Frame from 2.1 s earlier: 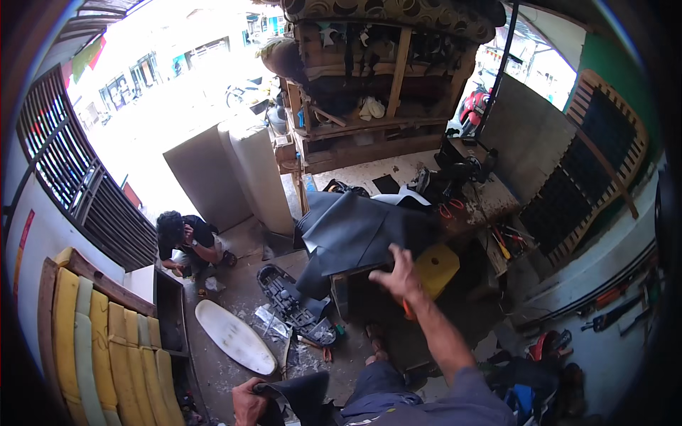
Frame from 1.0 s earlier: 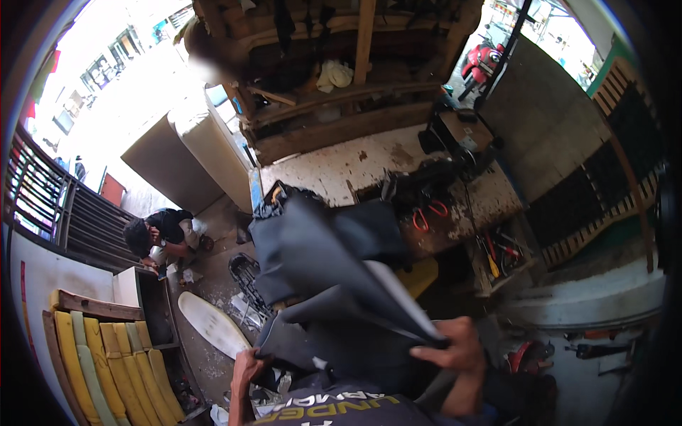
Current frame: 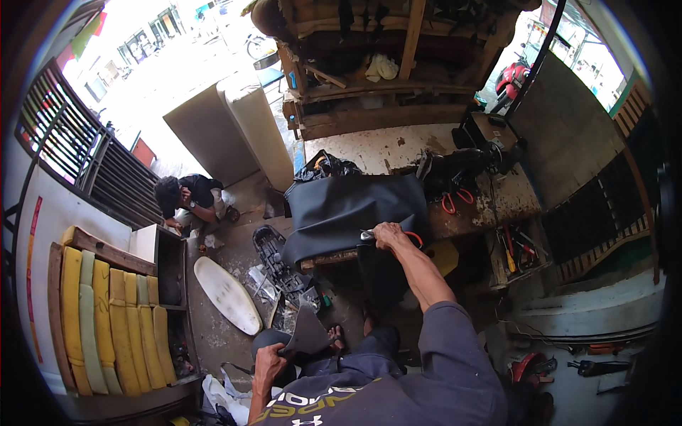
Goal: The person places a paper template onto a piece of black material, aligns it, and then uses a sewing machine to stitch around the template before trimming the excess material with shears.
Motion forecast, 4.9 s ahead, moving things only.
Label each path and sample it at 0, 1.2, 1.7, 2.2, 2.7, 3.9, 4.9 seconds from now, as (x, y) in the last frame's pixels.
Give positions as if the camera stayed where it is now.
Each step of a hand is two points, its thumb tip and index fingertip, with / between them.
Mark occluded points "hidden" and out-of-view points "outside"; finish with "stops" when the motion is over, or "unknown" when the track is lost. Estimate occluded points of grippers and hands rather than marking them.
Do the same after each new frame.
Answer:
black vinyl panel with grey backing: (304, 335) (312, 338) (309, 300) (290, 309) (278, 350) (342, 341) (327, 314)
large black vinyl sheet: (352, 213) (452, 322) hidden hidden hidden hidden hidden
orange-handled shears: (403, 237) (511, 413) outside (373, 280) (403, 254) (426, 334) (481, 274)
left hand: (293, 352)/(286, 349) (295, 344)/(292, 335) (304, 319)/(299, 303) (264, 325)/(257, 319) (269, 368)/(264, 367) (335, 342)/(322, 338) (331, 306)/(319, 318)
right hand: (381, 241)/(379, 240) (529, 385)/(538, 378) outside (373, 245)/(386, 230) (369, 247)/(366, 247) (425, 308)/(431, 308) (481, 240)/(482, 246)

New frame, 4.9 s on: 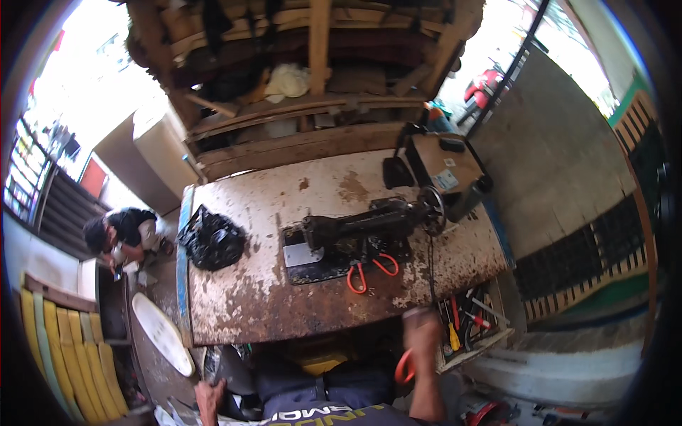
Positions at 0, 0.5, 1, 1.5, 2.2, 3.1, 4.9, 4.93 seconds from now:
black vinyl panel with grey backing: (232, 378) (261, 374) (236, 366) (190, 369) (114, 329) (217, 279) (247, 292) (245, 290)
orange-handled shears: (406, 360) (456, 271) stops
black plastic bag: (212, 240) (212, 240) (210, 192) (203, 205) stops
small dark vinyl offcut: hidden hidden hidden hidden (90, 419) (312, 322) (489, 242) (477, 245)
left hand: (223, 381)/(214, 389) (253, 361)/(250, 369) (222, 379)/(225, 382) (174, 375)/(168, 371) unknown
right hand: (410, 317)/(414, 322) (233, 280)/(224, 245) (208, 214)/(212, 190) (177, 348)/(164, 344) (66, 263)/(65, 263) (303, 319)/(300, 285) (482, 262)/(485, 255) (463, 276)/(465, 269)

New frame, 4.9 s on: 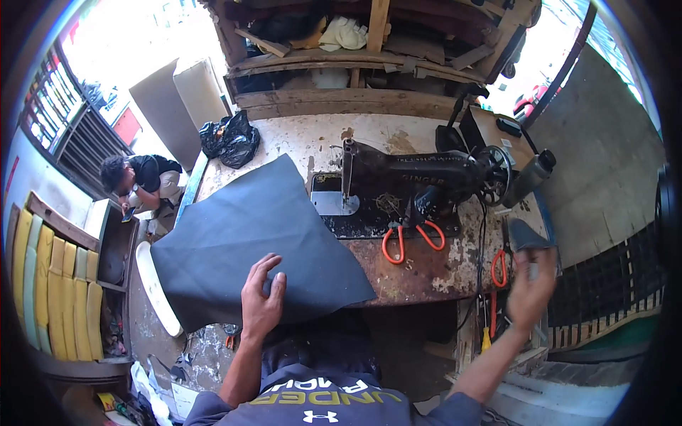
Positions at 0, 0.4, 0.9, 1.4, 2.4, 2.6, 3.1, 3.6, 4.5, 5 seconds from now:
black vinyl panel with grey backing: (256, 243) (256, 243) (250, 238) (267, 239) (267, 239) (259, 255) (252, 259) (243, 268) stops
white curved paper template: hidden (273, 324) (292, 251) (271, 263) (287, 283) (294, 259) (300, 275) (300, 274) (291, 268) (277, 266)
small dark vinyl offcut: (529, 236) (539, 262) stops
left hand: (279, 275)/(273, 260) (267, 286)/(308, 266) (301, 262)/(306, 239) (254, 230)/(258, 219) (273, 265)/(275, 266) (289, 244)/(288, 236) (295, 256)/(291, 250) (292, 251)/(287, 248) (278, 251)/(276, 236) (280, 233)/(278, 222)
right hand: (522, 258)/(525, 249) (300, 309)/(280, 308) (323, 254)/(328, 249) (287, 262)/(284, 253) (295, 275)/(294, 270) (313, 254)/(316, 246) (322, 279)/(318, 266) (318, 284)/(313, 267) (308, 267)/(302, 254) (309, 250)/(298, 240)

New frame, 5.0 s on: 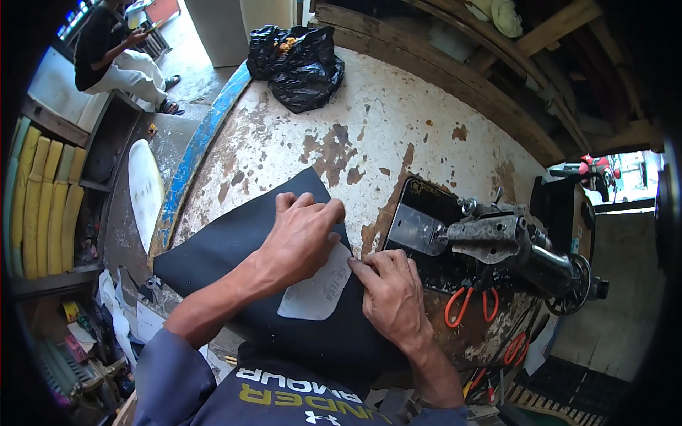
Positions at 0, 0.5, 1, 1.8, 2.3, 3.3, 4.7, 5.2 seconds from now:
black vinyl panel with grey backing: (266, 277) (266, 277) (266, 277) (296, 244) (305, 253) (309, 252) (310, 246) (311, 244)
white curved paper template: (318, 285) (310, 268) (316, 263) (396, 225) (398, 271) (405, 263) (406, 257) (407, 257)
left hand: (333, 237)/(335, 221) (325, 224)/(324, 203) (327, 220)/(326, 210) (381, 228)/(404, 196) (386, 279)/(418, 250) (391, 270)/(423, 238) (394, 265)/(425, 244) (390, 268)/(424, 249)
right hand: (367, 280)/(356, 260) (349, 280)/(345, 259) (348, 260)/(338, 233) (418, 300)/(423, 278) (598, 260)/(597, 262) (447, 256)/(447, 249) (472, 207)/(461, 188) (458, 210)/(454, 188)

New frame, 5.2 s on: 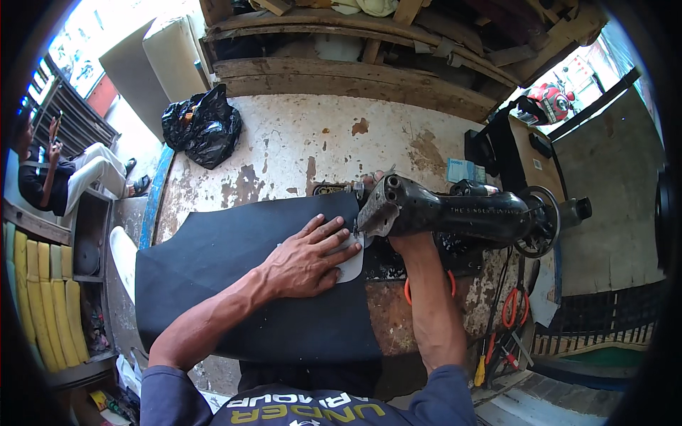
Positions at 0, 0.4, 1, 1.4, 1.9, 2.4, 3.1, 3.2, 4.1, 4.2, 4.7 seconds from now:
black vinyl panel with grey backing: (250, 273) (255, 268) (256, 264) (254, 264) (251, 266) (252, 264) (272, 270) (274, 274) (259, 266) stops
white curved paper template: (345, 259) (345, 246) (345, 235) (344, 231) (344, 229) (338, 226) stops
left hand: (334, 274)/(359, 246) (336, 269)/(360, 251) (336, 258)/(360, 245) (338, 257)/(362, 246) (340, 257)/(362, 246) (331, 258)/(343, 247) (327, 256)/(337, 237) (325, 258)/(339, 241) (336, 258)/(352, 247) stops
right hand: (381, 198)/(372, 180) (388, 217)/(384, 216) (363, 413)/(349, 399) outside (346, 332)/(338, 313) (330, 318)/(325, 301) (485, 282)/(509, 276) (502, 282)/(517, 278) (315, 319)/(323, 286) (316, 320)/(324, 288) (379, 229)/(378, 218)

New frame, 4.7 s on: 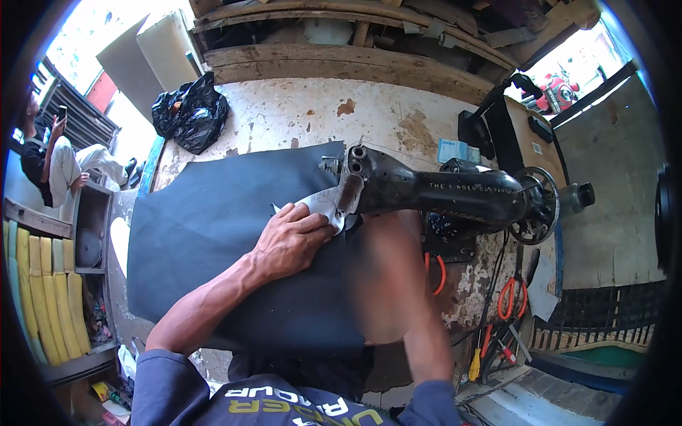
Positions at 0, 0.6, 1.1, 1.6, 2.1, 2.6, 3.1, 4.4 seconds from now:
black vinyl panel with grey backing: (243, 245) (238, 245) (241, 245) (240, 244) (235, 242) (229, 236) (225, 228) (222, 230)
left hand: (322, 243)/(333, 232) (320, 246)/(336, 231) (320, 241)/(335, 228) (324, 234)/(338, 222) (312, 239)/(334, 223) (328, 251)/(338, 230) (334, 245)/(339, 224) (334, 254)/(339, 236)
right hand: (364, 211)/(364, 200) (351, 192)/(353, 174) (343, 189)/(350, 180) (348, 185)/(353, 177) (321, 284)/(323, 263) (297, 306)/(307, 276) (289, 299)/(301, 268) (289, 298)/(289, 264)

